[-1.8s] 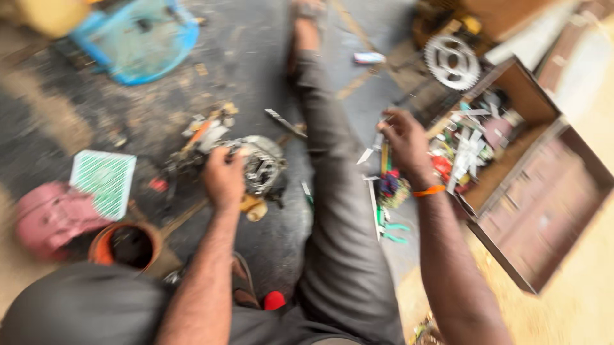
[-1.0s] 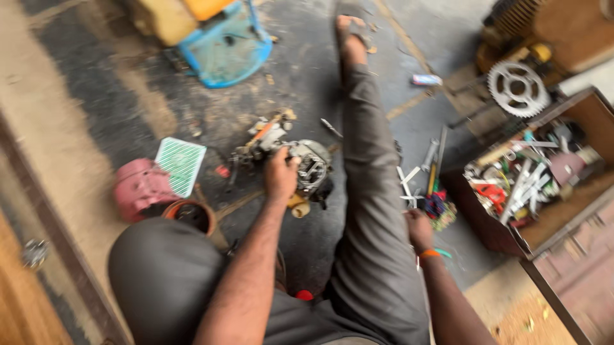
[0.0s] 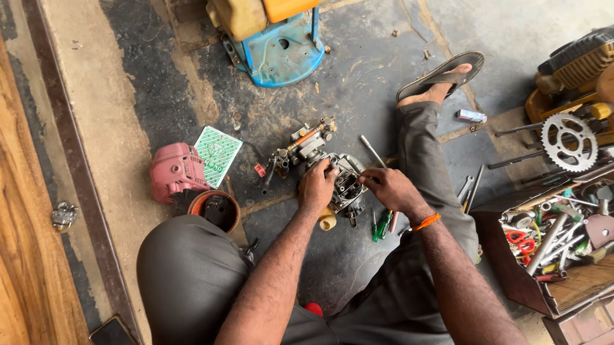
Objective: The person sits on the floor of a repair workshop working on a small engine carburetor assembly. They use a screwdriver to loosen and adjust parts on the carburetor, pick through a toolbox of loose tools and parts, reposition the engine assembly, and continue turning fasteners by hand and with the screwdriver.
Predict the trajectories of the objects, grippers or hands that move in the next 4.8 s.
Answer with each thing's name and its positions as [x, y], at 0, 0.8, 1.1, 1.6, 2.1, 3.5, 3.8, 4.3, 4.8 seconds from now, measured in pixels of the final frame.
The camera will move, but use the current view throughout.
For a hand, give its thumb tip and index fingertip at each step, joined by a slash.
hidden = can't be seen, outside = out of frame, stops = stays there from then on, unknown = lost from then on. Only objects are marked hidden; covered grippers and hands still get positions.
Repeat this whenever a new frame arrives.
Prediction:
steel feeler gauge: [355, 180] hidden hidden hidden hidden [366, 160] [354, 142] [377, 158] [376, 166]
left hand: [335, 170]/[327, 161] [341, 180]/[319, 153] [357, 206]/[308, 161] [357, 207]/[310, 165] [355, 203]/[308, 160] [313, 169]/[305, 160] [317, 172]/[321, 160] [315, 162]/[316, 163] [326, 161]/[324, 160]
right hand: [359, 180]/[361, 177] [345, 173]/[349, 180] [343, 172]/[347, 175] [345, 176]/[345, 184] [338, 181]/[342, 183] [331, 171]/[336, 161] [348, 149]/[351, 145] [386, 161]/[385, 163] [383, 166]/[381, 168]

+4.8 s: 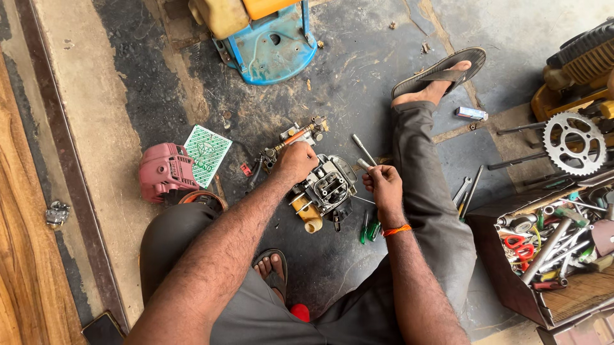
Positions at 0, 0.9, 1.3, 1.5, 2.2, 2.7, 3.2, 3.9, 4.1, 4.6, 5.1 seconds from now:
steel feeler gauge: [366, 167] [370, 163] [359, 160] [361, 127] [336, 150] [328, 136] [340, 137] [454, 250] [444, 253] [438, 252] hidden
left hand: [314, 162]/[312, 160] [314, 165]/[318, 166] [322, 179]/[306, 158] [318, 190]/[293, 175] [322, 192]/[296, 177] [319, 189]/[295, 178] [320, 190]/[297, 178] [320, 170]/[302, 172] [313, 167]/[300, 163] [314, 162]/[296, 158] [315, 163]/[296, 163]
right hand: [373, 167]/[372, 169] [374, 166]/[372, 164] [365, 163]/[356, 159] [358, 152]/[366, 130] [337, 159]/[332, 145] [330, 150]/[332, 141] [345, 151]/[351, 149] [454, 251]/[461, 252] [448, 258]/[456, 257] [434, 257]/[436, 257] [428, 228]/[433, 225]

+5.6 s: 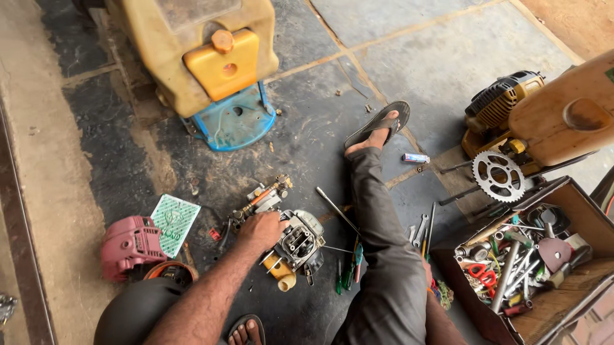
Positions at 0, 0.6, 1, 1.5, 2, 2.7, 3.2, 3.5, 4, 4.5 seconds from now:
steel feeler gauge: hidden [375, 206] [386, 198] [369, 183] [383, 184] [309, 247] [305, 248] [421, 200] [363, 225] [351, 222]
left hand: [288, 223]/[275, 229] [275, 176]/[267, 180] [225, 125]/[215, 126] [245, 125]/[235, 126] [245, 126]/[235, 127] [246, 124]/[235, 126] [247, 125]/[234, 125] [245, 127]/[230, 126] [293, 208]/[293, 212] [285, 227]/[288, 225]
right hand: [399, 239]/[405, 235] [379, 230]/[367, 235] [368, 231]/[355, 234] [348, 232]/[340, 237] [351, 227]/[345, 234] [309, 251]/[312, 252] [305, 254]/[314, 255] [379, 207]/[370, 217] [357, 239]/[350, 253] [344, 233]/[339, 248]

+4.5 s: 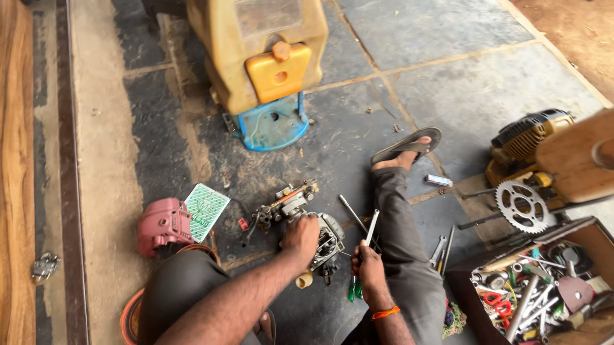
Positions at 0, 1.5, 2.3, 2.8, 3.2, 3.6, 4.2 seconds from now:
small engine with carburetor assembly: [305, 228] [294, 231] [304, 234] [306, 234] [298, 224] [276, 202] [268, 204]
dark flip-flop sandal: hidden hidden [446, 290] [426, 285] [398, 264] [345, 239] [307, 277]
left hand: [308, 228]/[310, 227] [325, 250]/[311, 206] [318, 237]/[309, 213] [321, 254]/[298, 220] [321, 247]/[319, 213] [271, 213]/[279, 187] [294, 214]/[278, 190]
right hand: [363, 241]/[357, 255] [483, 319]/[480, 313] [388, 272]/[400, 268] [409, 298]/[418, 294] [396, 256]/[401, 260] [371, 237]/[361, 234] [497, 272]/[486, 256]

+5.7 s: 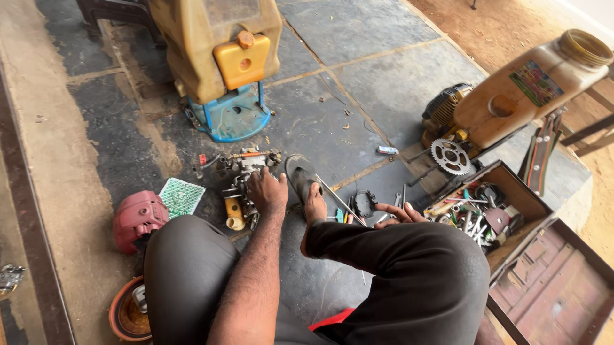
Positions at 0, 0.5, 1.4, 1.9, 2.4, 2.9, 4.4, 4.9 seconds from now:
small engine with carburetor assembly: [246, 182] [249, 183] [249, 183] [249, 183] [251, 180] [257, 184] [287, 190] [282, 190]
left hand: [283, 176]/[263, 169] [300, 171]/[290, 170] [284, 172]/[277, 174] [277, 174]/[273, 177] [268, 181]/[262, 181] [261, 207]/[245, 177] [298, 204]/[283, 181] [292, 205]/[288, 195]
right hand: [408, 204]/[377, 208] [417, 208]/[384, 212] [375, 183]/[356, 185] [379, 232]/[353, 241] [362, 227]/[340, 236] [390, 250]/[369, 257] [305, 298]/[313, 287] [300, 304]/[314, 295]

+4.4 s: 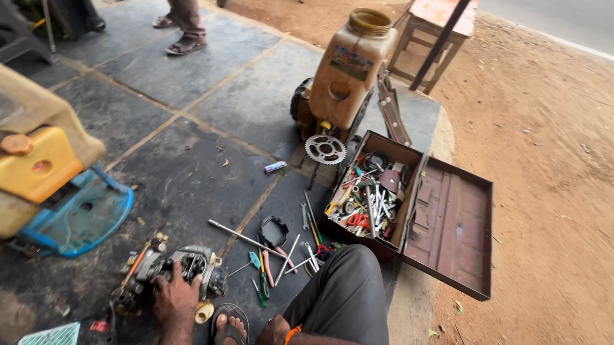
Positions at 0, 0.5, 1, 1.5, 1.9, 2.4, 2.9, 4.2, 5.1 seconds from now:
small engine with carburetor assembly: [178, 271] [169, 277] [165, 276] [167, 276] [166, 276] [169, 275] [169, 277] [176, 276] [177, 281]
left hand: [200, 276]/[172, 261] [192, 282]/[185, 273] [187, 279]/[183, 276] [174, 274]/[162, 275] [164, 275]/[164, 275] [178, 264]/[176, 261] [162, 278]/[161, 278] [134, 298]/[108, 325] [135, 304]/[138, 343]
right hand: outside outside outside outside outside/[250, 342] outside/[250, 338] [234, 344]/[245, 326] [213, 286]/[227, 284] [283, 223]/[252, 233]

